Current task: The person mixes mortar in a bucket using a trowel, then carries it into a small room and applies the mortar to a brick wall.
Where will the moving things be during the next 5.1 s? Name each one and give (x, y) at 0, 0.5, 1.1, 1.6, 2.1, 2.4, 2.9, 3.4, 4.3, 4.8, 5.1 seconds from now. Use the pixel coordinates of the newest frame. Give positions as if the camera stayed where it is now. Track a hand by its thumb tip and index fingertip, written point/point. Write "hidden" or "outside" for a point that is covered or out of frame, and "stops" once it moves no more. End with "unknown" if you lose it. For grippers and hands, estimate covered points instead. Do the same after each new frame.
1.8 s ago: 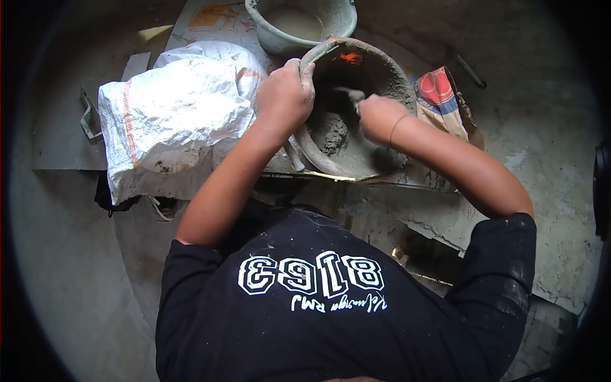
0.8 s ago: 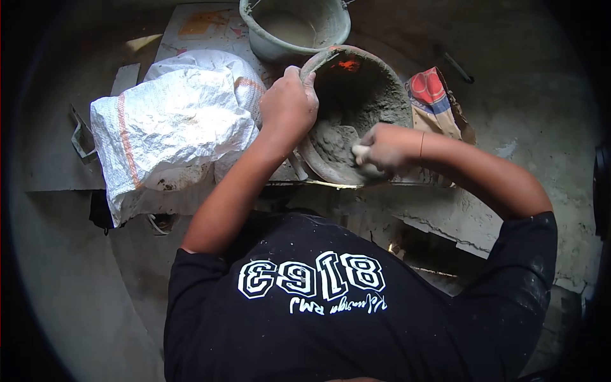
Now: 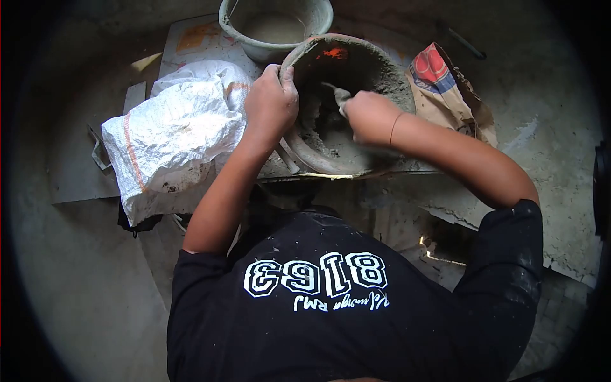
mortar-coated orange bucket: (346, 105) (345, 105) (342, 106) (343, 106) (348, 116) (353, 116) (355, 115) (347, 114) (437, 139) (431, 137) (417, 131)
trowel with wooden handle: (337, 95) (373, 106) (347, 130) (367, 70) (374, 135) (344, 115) (395, 139) (357, 128) (460, 109) (419, 125) (421, 121)
left hand: (290, 69)/(283, 75) (288, 68)/(281, 74) (288, 72)/(281, 74) (290, 114)/(280, 99) (291, 115)/(282, 102) (293, 128)/(285, 119) (292, 127)/(283, 117) (293, 125)/(284, 117) (400, 71)/(406, 94) (396, 71)/(394, 95) (354, 80)/(351, 104)
right hand: (361, 121)/(360, 119) (418, 125)/(405, 117) (394, 153)/(389, 148) (396, 91)/(393, 88) (400, 143)/(400, 143) (375, 149)/(373, 142) (446, 159)/(430, 145) (391, 132)/(390, 128) (466, 165)/(476, 147) (441, 165)/(446, 149) (440, 163)/(444, 147)

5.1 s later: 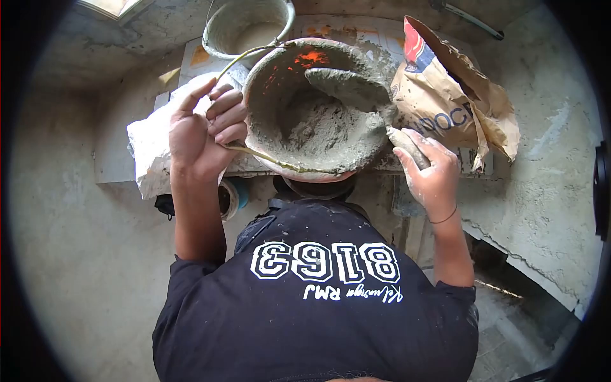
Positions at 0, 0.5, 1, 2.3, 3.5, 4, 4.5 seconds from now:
mortar-coated orange bucket: (320, 109) (348, 127) (439, 205) (502, 345) (549, 291) (553, 280) (561, 275)
trowel with wooden handle: (368, 101) (379, 105) (433, 169) (484, 326) (525, 286) (532, 266) (545, 262)
left hand: (213, 81)/(209, 100) (331, 15)/(309, 34) (456, 39)/(419, 83) (520, 332)/(519, 333) (546, 298)/(548, 292) (550, 290)/(553, 284) (561, 278)/(562, 274)
right hand: (400, 151)/(408, 132) (401, 162)/(390, 150) (444, 242)/(430, 212) (470, 341)/(467, 336) (522, 290)/(520, 289) (529, 273)/(526, 274) (546, 260)/(541, 263)

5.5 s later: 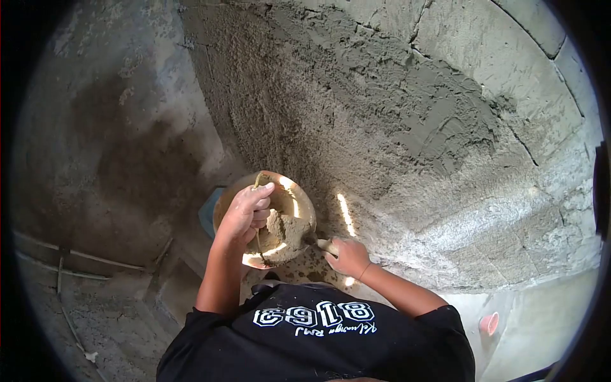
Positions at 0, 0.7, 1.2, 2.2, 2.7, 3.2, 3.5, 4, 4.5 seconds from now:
mortar-coated orange bucket: (265, 220) (229, 232) (207, 251) (227, 237) (218, 226) (214, 235) stops
trowel with wooden handle: (298, 233) (301, 243) (361, 128) (363, 116) (373, 93) (377, 95) (373, 124) (376, 103) (360, 83)
left hand: (268, 184)/(259, 196) (160, 186)/(188, 209) (146, 213)/(167, 231) (193, 205)/(198, 224) (189, 198)/(192, 213) (188, 208)/(190, 223) stops
right hand: (329, 256)/(334, 241) (350, 243)/(348, 224) (389, 160)/(378, 153) (375, 155)/(380, 135) (379, 135)/(389, 128) (381, 137)/(393, 132) (375, 159)/(388, 156) (379, 141)/(393, 139) (366, 122)/(379, 120)

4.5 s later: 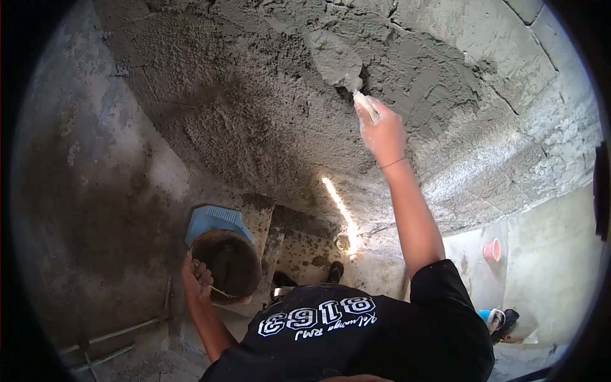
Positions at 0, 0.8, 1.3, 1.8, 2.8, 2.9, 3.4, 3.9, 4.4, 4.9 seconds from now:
mortar-coated orange bucket: (224, 266) (216, 287) (214, 303) (190, 283) (124, 182) (131, 180) (157, 176) (155, 195) (199, 301) outside
trowel with wooden handle: (342, 67) (356, 116) (355, 136) (340, 111) (340, 84) (345, 96) (342, 77) (340, 94) (319, 144) (244, 227)
left hand: (186, 252)/(193, 268) (169, 288)/(179, 292) (158, 311)/(167, 311) (131, 282)/(140, 280) (95, 161)/(91, 177) (100, 156)/(95, 172) (126, 151)/(121, 166) (125, 184)/(122, 199) (171, 306)/(177, 315) outside
right hand: (360, 109)/(369, 102) (377, 149)/(376, 152) (382, 171)/(378, 170) (357, 150)/(361, 147) (338, 113)/(349, 115) (342, 127)/(352, 129) (339, 108)/(345, 116) (340, 124)/(344, 136) (337, 170)/(336, 190) (268, 236)/(277, 245)

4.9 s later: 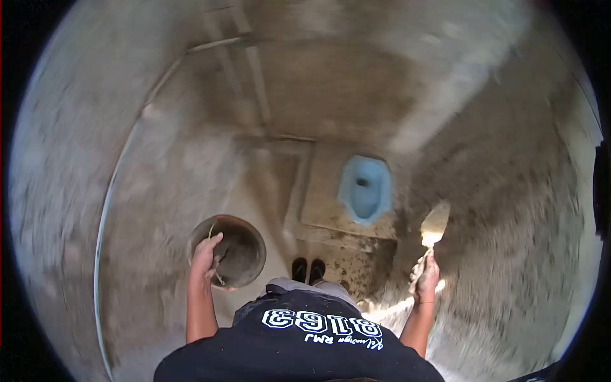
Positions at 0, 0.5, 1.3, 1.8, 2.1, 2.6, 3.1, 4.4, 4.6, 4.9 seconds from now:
mortar-coated orange bucket: (228, 251) (189, 273) (163, 293) (183, 260) (186, 256) (254, 225) (423, 235) (481, 241) (482, 251) (483, 249)
trowel with wooden handle: (433, 229) (284, 203) (200, 206) (281, 172) (297, 218) (357, 251) (419, 255) (444, 291) (440, 279) (422, 305)
left hand: (221, 230)/(216, 240) (163, 265)/(165, 276) (148, 286)/(152, 296) (156, 254)/(159, 265) (164, 243)/(163, 255) (246, 200)/(234, 210) (426, 186)/(411, 204) (512, 188)/(502, 204) (518, 198)/(507, 215) (518, 205)/(506, 218)
right hand: (431, 253)/(422, 262) (305, 221)/(313, 228) (218, 215)/(227, 220) (290, 189)/(298, 196) (297, 246)/(299, 255) (355, 292)/(346, 299) (414, 295)/(427, 282) (420, 319)/(415, 316) (438, 307)/(421, 307) (421, 328)/(404, 332)

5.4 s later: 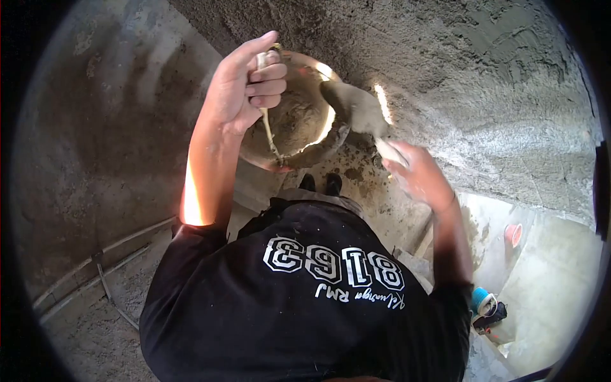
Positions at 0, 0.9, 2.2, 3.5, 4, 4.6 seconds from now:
mortar-coated orange bucket: (292, 112) (301, 141) (317, 120) (216, 162) (195, 166) (227, 164)
trowel with wooden handle: (362, 115) (315, 154) (352, 168) (259, 114) hidden hidden
left hand: (263, 33)/(272, 60) (390, 152)/(364, 146) (324, 99)/(306, 105) (143, 147)/(173, 160) (127, 150)/(154, 158) (170, 144)/(191, 160)
right hand: (389, 161)/(387, 152) (319, 171)/(315, 166) (379, 198)/(375, 181) (331, 123)/(339, 101) unknown

